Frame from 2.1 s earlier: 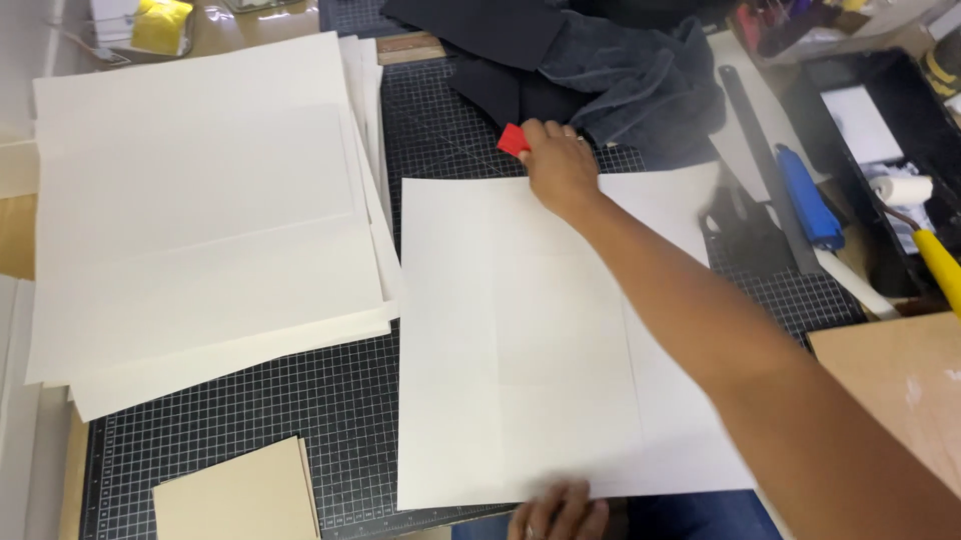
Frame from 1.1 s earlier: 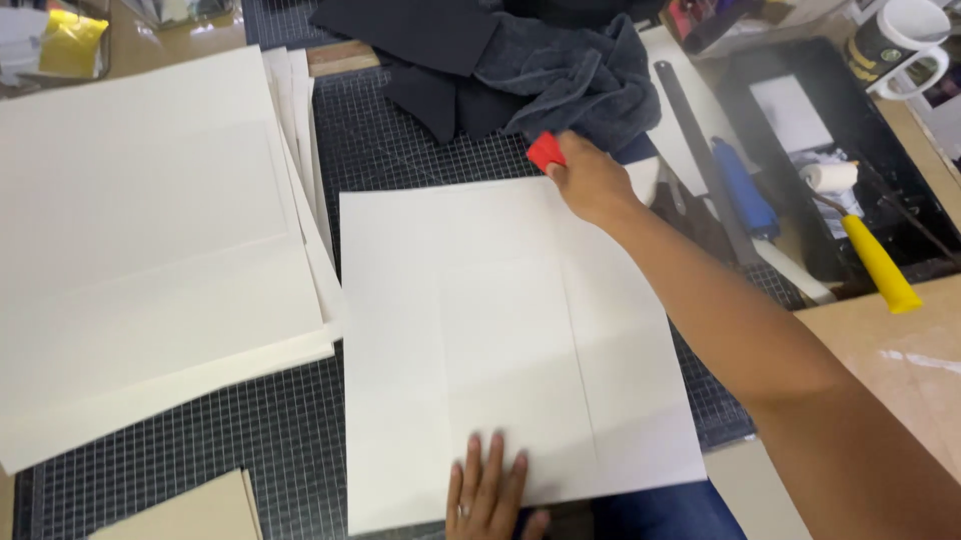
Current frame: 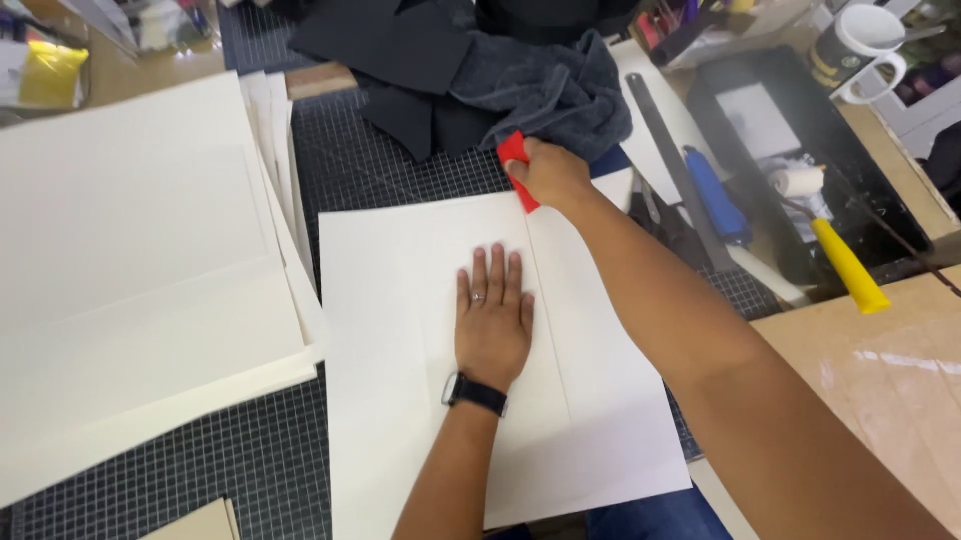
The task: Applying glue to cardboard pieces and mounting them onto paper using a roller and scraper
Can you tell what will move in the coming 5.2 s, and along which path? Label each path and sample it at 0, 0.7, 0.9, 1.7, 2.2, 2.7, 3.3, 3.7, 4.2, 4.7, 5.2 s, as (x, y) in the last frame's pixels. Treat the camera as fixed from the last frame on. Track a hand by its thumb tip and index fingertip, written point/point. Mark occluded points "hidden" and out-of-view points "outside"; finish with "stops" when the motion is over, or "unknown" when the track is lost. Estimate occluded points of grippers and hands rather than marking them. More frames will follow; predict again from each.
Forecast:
red plastic scraper: (518, 168) (559, 286) (626, 355) (636, 413) (562, 420) (563, 304) (521, 297) (516, 294) (528, 343) (500, 303) (511, 268)
white sheet with long cardboard strip: (499, 360) (492, 426) (510, 459) (492, 429) (492, 429) (492, 429) (492, 429) (492, 429) (492, 429) (492, 429) (501, 432)
left hand: (532, 293)/(516, 251) outside outside (539, 382)/(512, 336) (536, 385)/(513, 338) (570, 407)/(553, 356) (569, 408)/(551, 355) (569, 411)/(551, 358) (567, 438)/(554, 391) (564, 453)/(554, 407) outside
right hand: (509, 161)/(524, 154) (564, 302)/(574, 281) (629, 379)/(644, 368) (666, 413)/(648, 405) (594, 419)/(571, 411) (592, 308)/(572, 302) (552, 294)/(524, 290) (544, 295)/(520, 289) (551, 345)/(534, 337) (543, 300)/(499, 293) (520, 276)/(521, 264)

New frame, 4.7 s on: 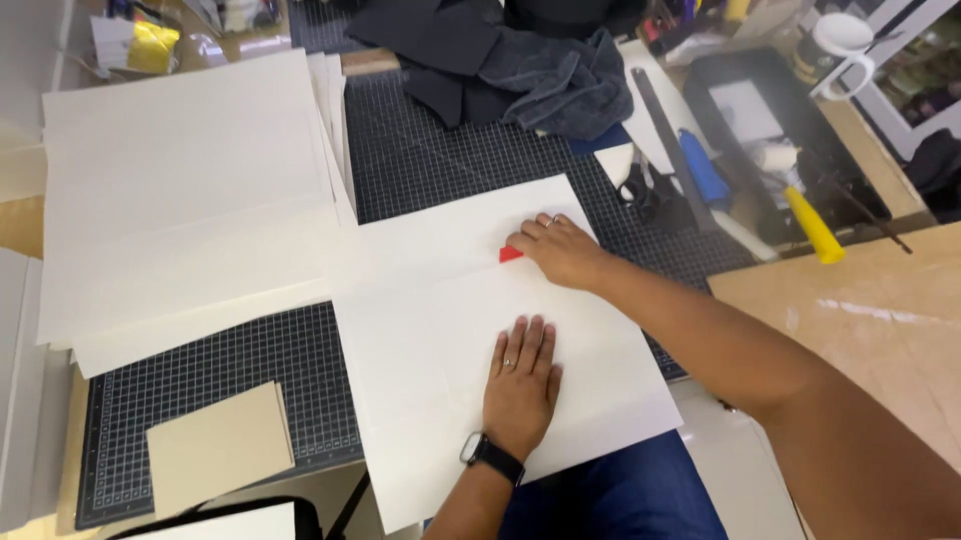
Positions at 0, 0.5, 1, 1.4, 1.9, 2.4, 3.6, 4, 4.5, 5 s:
red plastic scraper: (512, 253) (524, 224) (617, 270) (644, 316) (584, 312) (560, 269) (686, 275) (700, 290) stops
white sheet with long cardboard strip: (499, 345) (506, 351) (511, 355) (504, 307) (502, 305) (502, 305) (507, 311) (501, 322) (423, 419) (220, 244)
left hand: (558, 365)/(552, 326) (579, 491)/(582, 476) (447, 447)/(441, 456) (393, 311)/(348, 275) (572, 346)/(560, 306) (571, 346)/(559, 306) (531, 419)/(532, 411) (529, 428)/(501, 407) (391, 518)/(367, 512) (442, 436)/(406, 344)
right hand: (548, 251)/(512, 244) (530, 228)/(532, 220) (628, 278)/(626, 262) (649, 329)/(650, 306) (579, 310)/(591, 310) (555, 271)/(569, 267) (672, 283)/(699, 245) (676, 390)/(672, 392) (676, 373)/(683, 356) (590, 380)/(590, 366)

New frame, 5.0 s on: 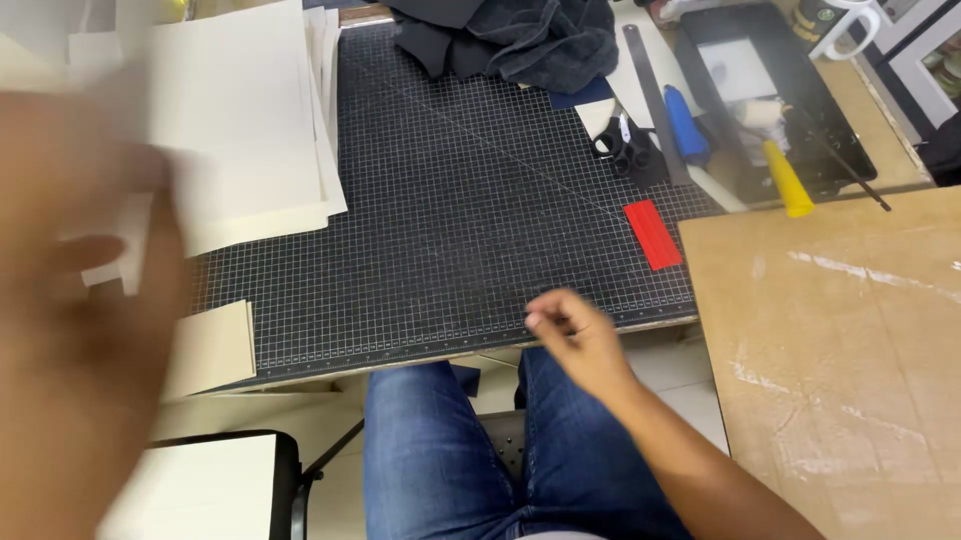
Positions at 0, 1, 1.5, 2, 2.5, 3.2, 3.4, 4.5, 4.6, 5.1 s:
red plastic scraper: (652, 234) (702, 170) (486, 275) (472, 274) (466, 272) (469, 271) (468, 271) (478, 268) (478, 267) (488, 260)
white sheet with long cardboard strip: (83, 67) (521, 218) stops
left hand: (281, 265)/(237, 165) (488, 301)/(484, 285) (477, 286)/(462, 255) (476, 284)/(459, 252) (473, 285)/(456, 254) (472, 285)/(455, 253) (472, 285)/(454, 253) (475, 286)/(460, 259) (475, 286)/(460, 259) (474, 286)/(474, 259)
right hand: (530, 314)/(532, 301) (693, 178)/(704, 180) (499, 298)/(500, 248) (488, 300)/(491, 252) (481, 295)/(485, 246) (482, 291)/(486, 246) (480, 291)/(486, 244) (485, 290)/(490, 242) (484, 290)/(492, 242) (494, 282)/(502, 233)

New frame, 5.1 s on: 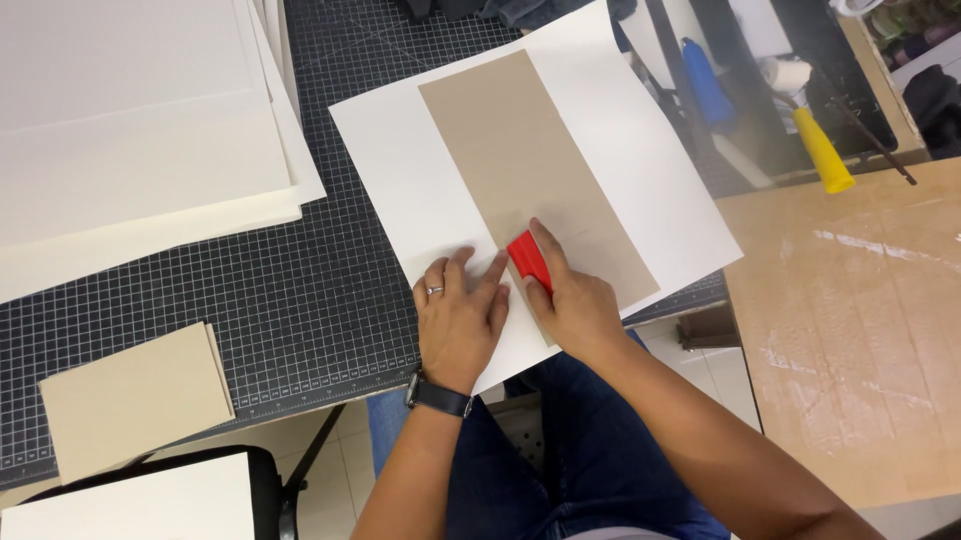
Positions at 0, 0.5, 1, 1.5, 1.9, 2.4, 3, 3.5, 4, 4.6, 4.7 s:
red plastic scraper: (529, 261) (520, 265) (501, 259) (512, 275) (641, 251) (677, 231) (704, 183) stops
white sheet with long cardboard strip: (536, 192) (536, 192) (536, 192) (536, 192) (539, 197) (539, 210) (516, 265) (557, 28) outside (68, 72) (62, 66)
left hand: (504, 289)/(502, 256) (504, 289)/(485, 260) (502, 290)/(484, 261) (496, 295)/(485, 265) (515, 343)/(514, 315) (539, 362)/(554, 370) (518, 390)/(517, 378) (498, 435)/(484, 396) (383, 455)/(377, 426) (346, 479)/(342, 464) (315, 497)/(312, 481)
right hand: (531, 284)/(536, 225) (525, 288)/(521, 233) (514, 290)/(504, 237) (520, 296)/(516, 242) (633, 262)/(671, 203) (689, 230)/(722, 179) (549, 443)/(540, 353) outside outside (165, 196)/(57, 176) (103, 180)/(27, 167)

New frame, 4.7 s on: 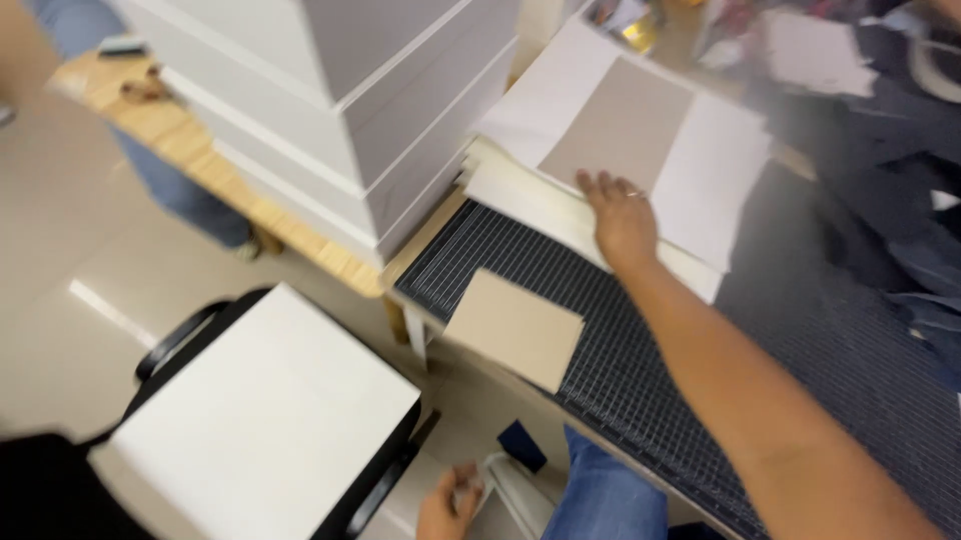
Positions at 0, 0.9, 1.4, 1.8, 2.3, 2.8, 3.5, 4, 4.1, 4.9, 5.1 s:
white sheet with long cardboard strip: (619, 135) (645, 123) (645, 123) (645, 123) (645, 123) (645, 123) (645, 123) (645, 123) hidden hidden hidden
white sheet with cardboard square: (267, 420) (237, 424) (341, 440) (526, 469) (847, 456) (850, 467) (849, 460) (836, 461) stops
small tan cardboard rectangle: (515, 328) (515, 328) (515, 328) (515, 328) (515, 328) (504, 331) (751, 389) outside outside outside outside
left hand: (476, 484)/(474, 469) (324, 431)/(319, 415) unknown
right hand: (603, 204)/(581, 171) (713, 452)/(731, 410) (621, 538)/(632, 457) outside/(698, 477) outside outside outside outside outside outside outside

